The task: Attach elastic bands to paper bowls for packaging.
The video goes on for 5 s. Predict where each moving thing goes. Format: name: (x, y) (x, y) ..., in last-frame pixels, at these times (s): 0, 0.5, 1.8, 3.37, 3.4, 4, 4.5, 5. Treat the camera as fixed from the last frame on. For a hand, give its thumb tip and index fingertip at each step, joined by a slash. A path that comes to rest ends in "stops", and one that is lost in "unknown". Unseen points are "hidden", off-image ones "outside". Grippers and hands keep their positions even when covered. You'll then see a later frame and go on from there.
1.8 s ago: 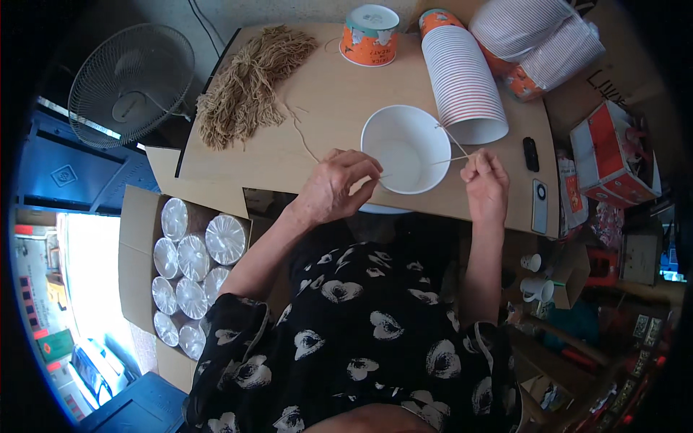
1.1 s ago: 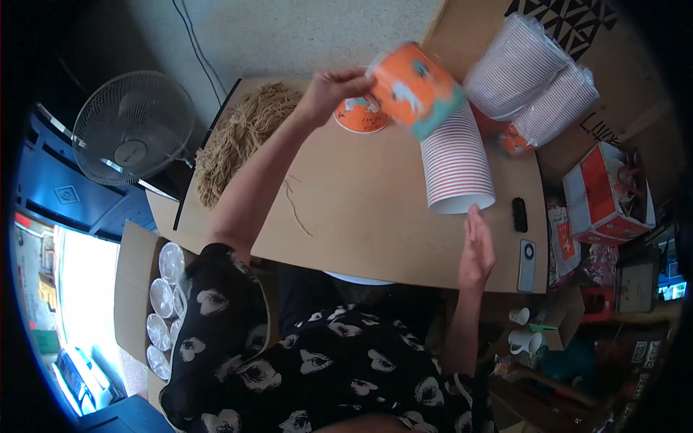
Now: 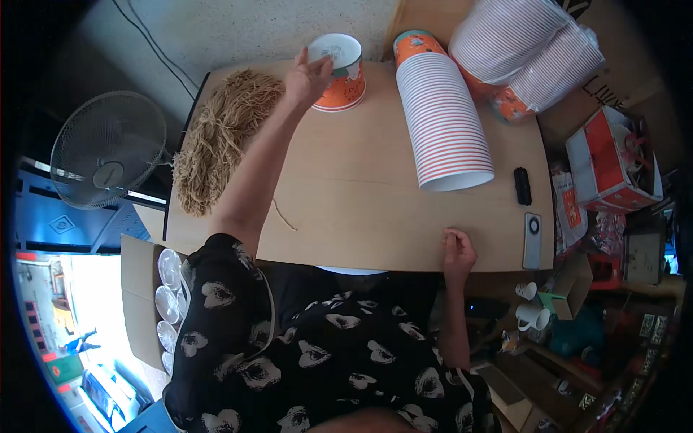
orange paper bowl: (337, 69) (331, 93) stops
orange paper bowl: hidden hidden (357, 186) (355, 181) (355, 181) (355, 181) (364, 202) (365, 233)
tan elastic band: (281, 215) (281, 215) (269, 215) (332, 268) (333, 267) (404, 282) (402, 282) (396, 274)
left hand: (331, 58)/(326, 52) (428, 146)/(439, 127) (287, 221)/(286, 216) (361, 256)/(359, 236) (363, 257)/(360, 237) (376, 234)/(380, 208) (340, 249)/(339, 239) (345, 265)/(345, 256)
right hand: (451, 234)/(448, 231) (461, 184)/(456, 177) (355, 221)/(356, 214) (376, 267)/(373, 269) (376, 267)/(373, 268) (450, 260)/(450, 258) (459, 251)/(461, 245) (412, 234)/(412, 228)

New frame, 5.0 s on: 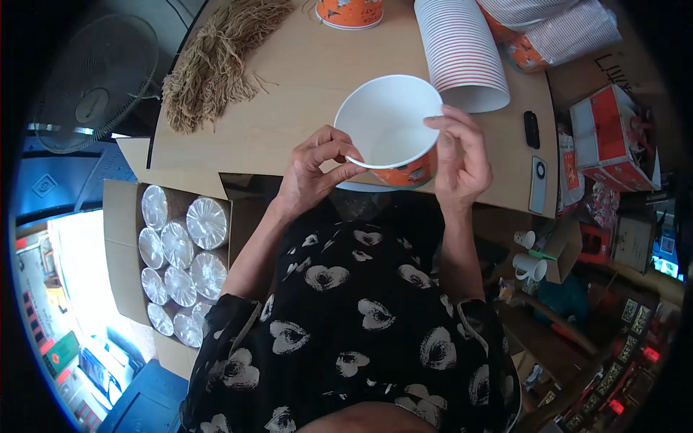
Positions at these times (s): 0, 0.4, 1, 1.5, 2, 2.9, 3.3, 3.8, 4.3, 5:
orange paper bowl: (391, 129) (381, 130) (388, 130) (389, 131) (387, 128) (367, 114) (360, 108) (362, 103) (378, 102) (382, 99)
tan elastic band: (442, 157) (416, 122) (421, 127) (422, 128) (420, 116) (391, 127) (389, 127) (398, 145) (409, 155) (427, 143)
left hand: (362, 170)/(362, 158) (357, 112)/(353, 82) (387, 91)/(392, 87) (388, 91)/(391, 85) (348, 96)/(338, 98) (371, 131)/(369, 122) (374, 137)/(377, 122) (389, 147)/(396, 140) (400, 151)/(409, 137) (389, 152)/(393, 140)
right hand: (445, 131)/(446, 125) (421, 128)/(422, 125) (424, 131)/(425, 128) (423, 134)/(425, 132) (424, 122)/(425, 120) (394, 138)/(402, 140) (392, 135)/(397, 137) (400, 140)/(403, 140) (421, 148)/(430, 134) (440, 142)/(440, 139)

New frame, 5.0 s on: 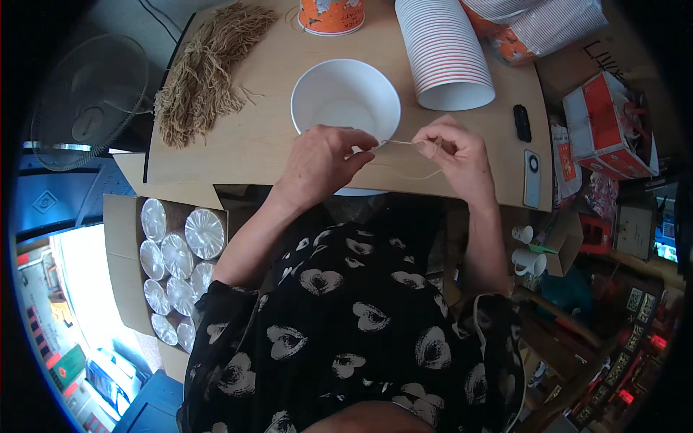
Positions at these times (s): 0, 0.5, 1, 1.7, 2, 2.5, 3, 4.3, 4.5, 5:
orange paper bowl: (345, 106) (291, 128) stops
tan elastic band: (407, 144) (381, 136) (393, 124) (393, 124) (387, 126) (384, 126) (380, 125) (373, 121) stops
left hand: (370, 156)/(373, 144) (357, 145)/(360, 126) (394, 119)/(395, 127) (379, 129)/(385, 128) (373, 129)/(377, 126) (370, 133)/(376, 127) (373, 130)/(374, 118) (362, 125)/(365, 119) (361, 129)/(367, 120) (363, 134)/(370, 119)
right hand: (420, 142)/(420, 139) (395, 145)/(393, 136) (406, 122)/(402, 119) (405, 116)/(398, 115) (399, 121)/(395, 123) (390, 114)/(385, 116) (382, 118)/(377, 122) (374, 130)/(377, 124) (377, 129)/(379, 124) (381, 125)/(383, 120)

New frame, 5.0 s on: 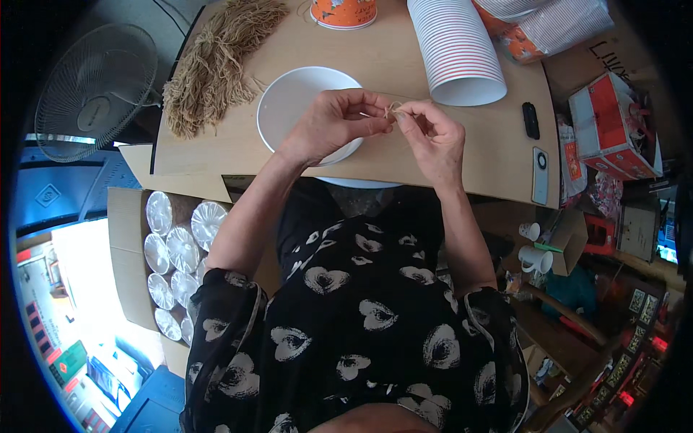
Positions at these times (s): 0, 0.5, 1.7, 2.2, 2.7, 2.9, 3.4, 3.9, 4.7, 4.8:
tan elastic band: (391, 110) (400, 112) (402, 120) (412, 124) (411, 122) (405, 119) (402, 113) (398, 114) (398, 113) (398, 108)
left hand: (382, 124)/(389, 111) (390, 119)/(394, 115) (401, 105)/(407, 116) (403, 116)/(403, 130) (395, 130)/(398, 127) (392, 129)/(395, 128) (387, 126)/(392, 119) (388, 124)/(389, 108) (386, 118)/(383, 113) (381, 117)/(381, 114)
right hand: (400, 116)/(401, 112) (410, 113)/(408, 109) (414, 107)/(412, 107) (430, 124)/(426, 120) (426, 117)/(423, 117) (419, 109)/(415, 111) (416, 101)/(411, 104) (403, 103)/(400, 109) (408, 102)/(402, 107) (422, 96)/(412, 96)

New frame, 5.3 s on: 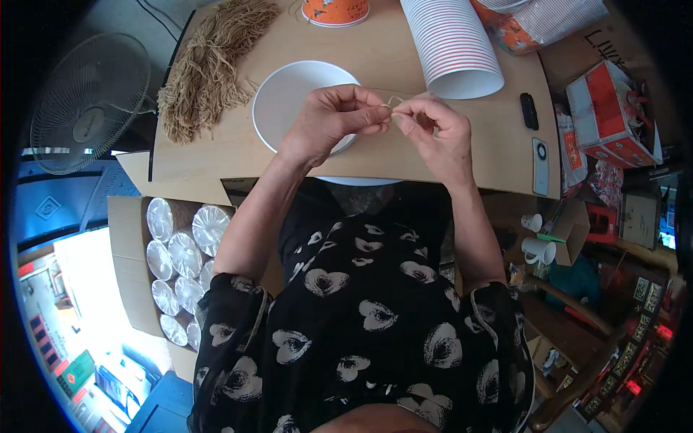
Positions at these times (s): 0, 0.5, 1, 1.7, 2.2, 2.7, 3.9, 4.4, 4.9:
tan elastic band: (393, 105) (393, 109) (395, 109) (395, 110) (397, 112) (398, 112) stops
left hand: (379, 112)/(384, 107) (382, 112)/(385, 107) (386, 114)/(388, 108) (386, 117)/(387, 112) (387, 118)/(388, 112) (390, 122)/(389, 115) stops
right hand: (397, 120)/(399, 109) (398, 114)/(396, 115) (403, 110)/(397, 114) (399, 119)/(400, 114) (403, 114)/(400, 117) (410, 111)/(401, 123) (402, 124)/(403, 122) stops

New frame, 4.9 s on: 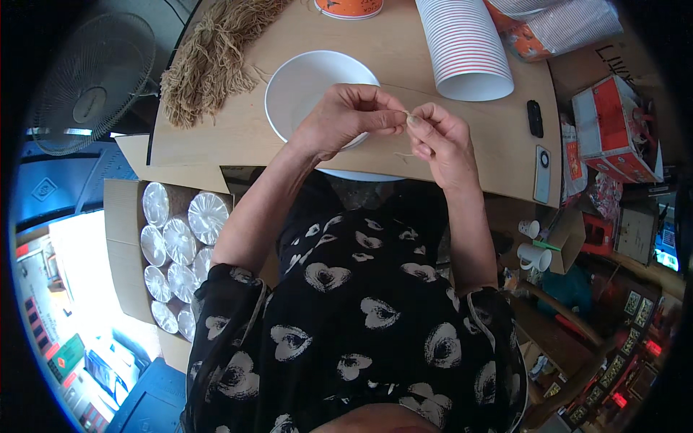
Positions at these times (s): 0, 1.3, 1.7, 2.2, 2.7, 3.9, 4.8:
tan elastic band: (408, 115) (402, 122) (401, 119) (403, 120) (402, 122) (431, 140) (439, 114)
left hand: (397, 120)/(401, 113) (389, 124)/(393, 115) (387, 124)/(392, 114) (386, 122)/(400, 110) (385, 126)/(401, 108) (397, 135)/(396, 128) (278, 148)/(281, 129)
right hand: (412, 118)/(411, 124) (412, 120)/(406, 121) (411, 118)/(404, 114) (417, 117)/(410, 121) (412, 118)/(407, 118) (457, 148)/(458, 151) (516, 128)/(508, 124)

